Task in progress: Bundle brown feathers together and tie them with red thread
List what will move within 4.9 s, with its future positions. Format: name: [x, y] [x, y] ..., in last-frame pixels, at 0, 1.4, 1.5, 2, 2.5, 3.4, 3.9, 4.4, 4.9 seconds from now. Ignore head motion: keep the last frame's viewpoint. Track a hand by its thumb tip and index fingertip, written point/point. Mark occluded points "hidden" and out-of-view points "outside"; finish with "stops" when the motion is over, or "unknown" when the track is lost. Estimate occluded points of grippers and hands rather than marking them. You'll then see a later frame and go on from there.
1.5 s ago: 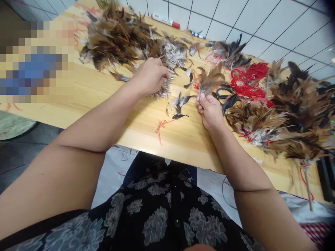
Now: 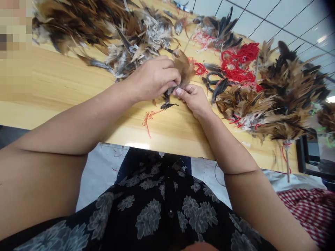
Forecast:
small bunch of brown feathers: [183, 70] [181, 72] [187, 69] [193, 62] [188, 67] [197, 62] [182, 70] [194, 65] [194, 66]
left hand: [176, 83]/[176, 87] [195, 89]/[182, 86] [199, 82]/[187, 79] [159, 61]/[156, 62] [164, 58]/[152, 64] [182, 70]/[168, 69] [174, 87]/[173, 87] [174, 64]/[169, 57] [175, 71]/[169, 71]
right hand: [164, 86]/[173, 95] [174, 86]/[179, 98] [175, 77]/[182, 94] [174, 69]/[184, 90] [173, 73]/[183, 92] [179, 66]/[187, 89] [167, 78]/[175, 93] [173, 73]/[184, 89] [173, 71]/[184, 90]

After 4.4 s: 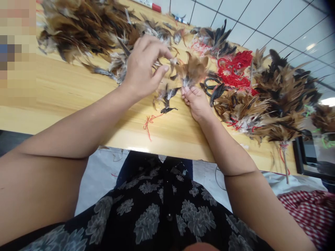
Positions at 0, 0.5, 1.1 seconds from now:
left hand: [173, 71]/[169, 64] [174, 77]/[169, 77] [173, 76]/[169, 77]

